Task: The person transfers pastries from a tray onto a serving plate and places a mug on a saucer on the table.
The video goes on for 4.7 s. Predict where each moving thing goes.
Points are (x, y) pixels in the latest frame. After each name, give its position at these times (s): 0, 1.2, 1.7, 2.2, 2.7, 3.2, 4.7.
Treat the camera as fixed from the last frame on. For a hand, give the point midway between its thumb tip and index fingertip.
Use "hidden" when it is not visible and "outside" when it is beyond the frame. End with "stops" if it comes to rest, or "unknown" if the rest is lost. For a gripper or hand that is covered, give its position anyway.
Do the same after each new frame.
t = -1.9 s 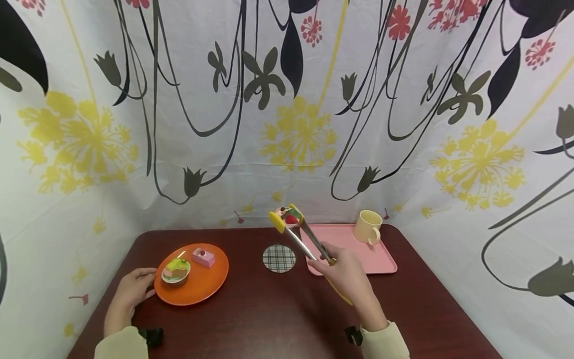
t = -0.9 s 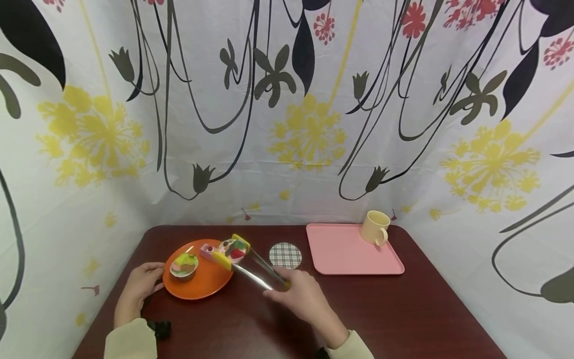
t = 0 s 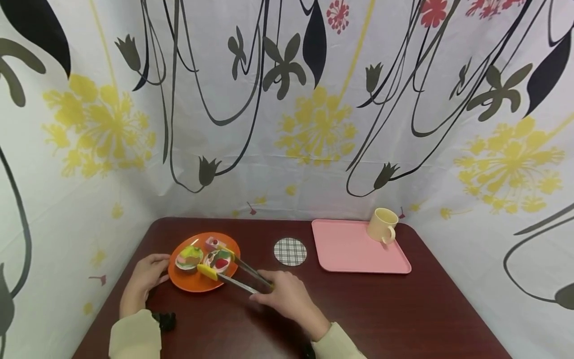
metal tongs with yellow tips: (251, 282) (253, 273) (302, 245) (353, 234) (386, 260) (413, 298) (414, 309)
right hand: (257, 285) (263, 275) (302, 252) (350, 246) (379, 261) (404, 296) (414, 309)

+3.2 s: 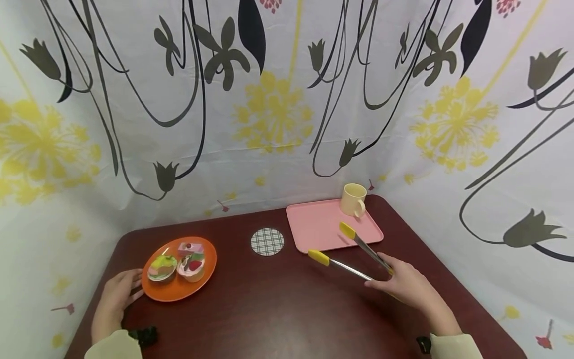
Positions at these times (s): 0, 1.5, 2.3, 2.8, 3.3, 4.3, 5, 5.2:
metal tongs with yellow tips: (370, 268) (374, 277) (376, 285) stops
left hand: (143, 268) (137, 268) (171, 229) (233, 230) (252, 235) (254, 239) stops
right hand: (375, 268) (386, 278) (384, 239) (374, 218) (367, 208) (366, 208) (363, 211) (362, 210)

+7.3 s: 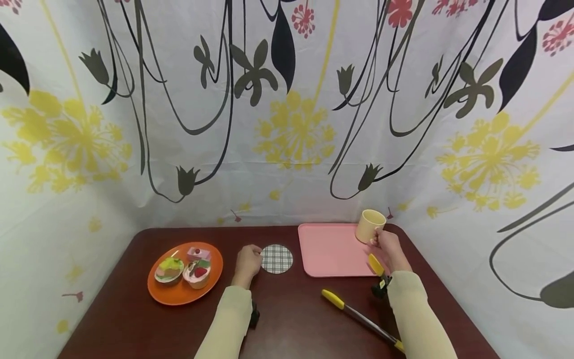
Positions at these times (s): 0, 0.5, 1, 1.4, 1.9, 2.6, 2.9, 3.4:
pale yellow mug: (370, 225) (367, 225) (360, 223) (351, 222) (337, 222) (313, 229) (299, 238) hidden
right hand: (380, 232) (378, 231) (372, 230) (365, 229) (353, 232) (329, 240) (316, 248) unknown

